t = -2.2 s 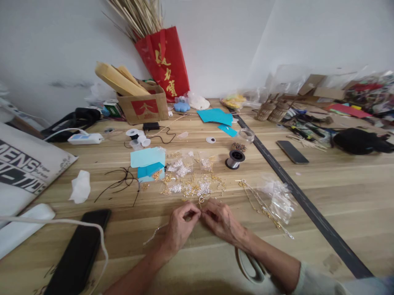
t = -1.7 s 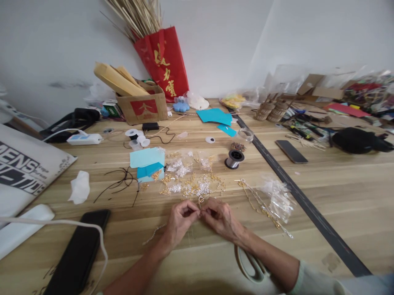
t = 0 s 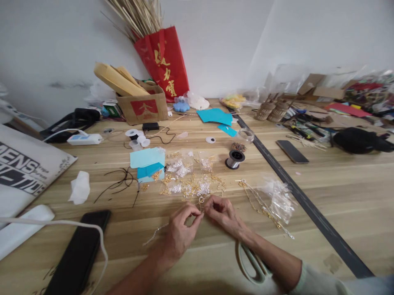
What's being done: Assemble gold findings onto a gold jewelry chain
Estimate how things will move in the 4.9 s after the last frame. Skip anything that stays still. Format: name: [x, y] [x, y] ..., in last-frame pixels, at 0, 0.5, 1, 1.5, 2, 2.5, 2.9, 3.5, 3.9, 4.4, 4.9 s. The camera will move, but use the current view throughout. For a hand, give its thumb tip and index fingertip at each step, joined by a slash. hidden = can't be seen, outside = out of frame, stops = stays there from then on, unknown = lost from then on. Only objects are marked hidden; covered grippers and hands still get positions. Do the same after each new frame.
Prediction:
left hand: [200, 214]/[200, 220] [201, 211]/[205, 212] stops

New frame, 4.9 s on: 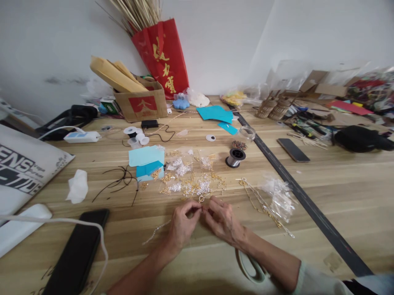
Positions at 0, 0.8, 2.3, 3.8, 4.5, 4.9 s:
right hand: [206, 211]/[208, 218] [206, 209]/[205, 214] [205, 209]/[205, 214] [203, 211]/[201, 214] [217, 201]/[212, 197] [210, 207]/[206, 209]

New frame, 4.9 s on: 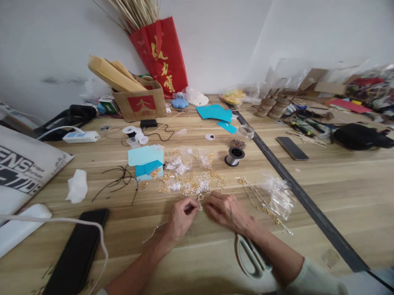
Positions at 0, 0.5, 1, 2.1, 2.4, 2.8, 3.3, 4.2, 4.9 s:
right hand: [209, 205]/[205, 208] [204, 207]/[204, 209] [207, 204]/[206, 208] [208, 205]/[205, 209] [209, 208]/[205, 211] [209, 211]/[203, 214] [203, 211]/[200, 209] [203, 208]/[203, 215] [203, 208]/[205, 213]

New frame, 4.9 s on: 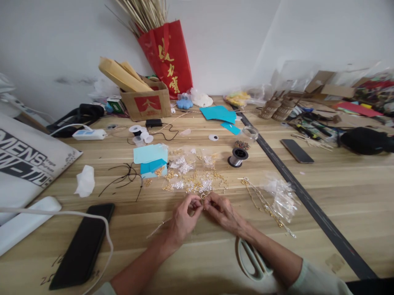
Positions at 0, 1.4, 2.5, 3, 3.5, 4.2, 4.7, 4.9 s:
left hand: [199, 207]/[202, 203] [203, 206]/[205, 210] [204, 206]/[201, 212] [205, 208]/[204, 212] [205, 209]/[203, 211] [201, 204]/[200, 210] stops
right hand: [206, 206]/[208, 211] [207, 205]/[208, 208] [208, 206]/[205, 211] [208, 207]/[206, 213] [207, 207]/[206, 213] [209, 203]/[208, 208] [212, 199]/[214, 204] [210, 201]/[211, 206]

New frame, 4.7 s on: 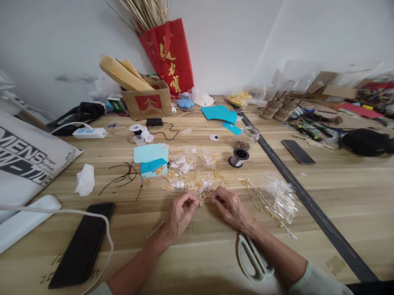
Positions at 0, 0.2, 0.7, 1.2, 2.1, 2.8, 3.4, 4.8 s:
left hand: [199, 201]/[198, 208] [202, 205]/[199, 209] [203, 203]/[200, 207] [202, 204]/[199, 208] [205, 205]/[201, 206] [205, 211]/[205, 211] [205, 205]/[202, 207] [207, 207]/[202, 209]
right hand: [213, 199]/[215, 205] [210, 201]/[212, 207] [208, 204]/[208, 207] [209, 205]/[211, 209] [208, 203]/[209, 207] [207, 209]/[206, 213] [212, 206]/[207, 205] [208, 207]/[206, 212]

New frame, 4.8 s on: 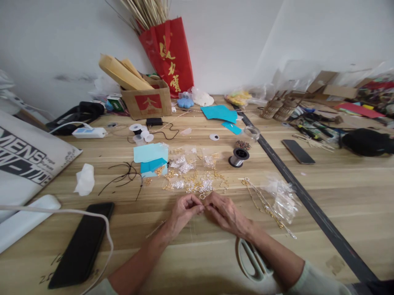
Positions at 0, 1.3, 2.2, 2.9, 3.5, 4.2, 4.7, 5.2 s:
right hand: [208, 207]/[206, 212] [207, 205]/[205, 207] [206, 205]/[206, 209] [203, 206]/[205, 209] [207, 207]/[208, 212] [209, 205]/[210, 210] [212, 201]/[214, 205] [210, 200]/[215, 206]

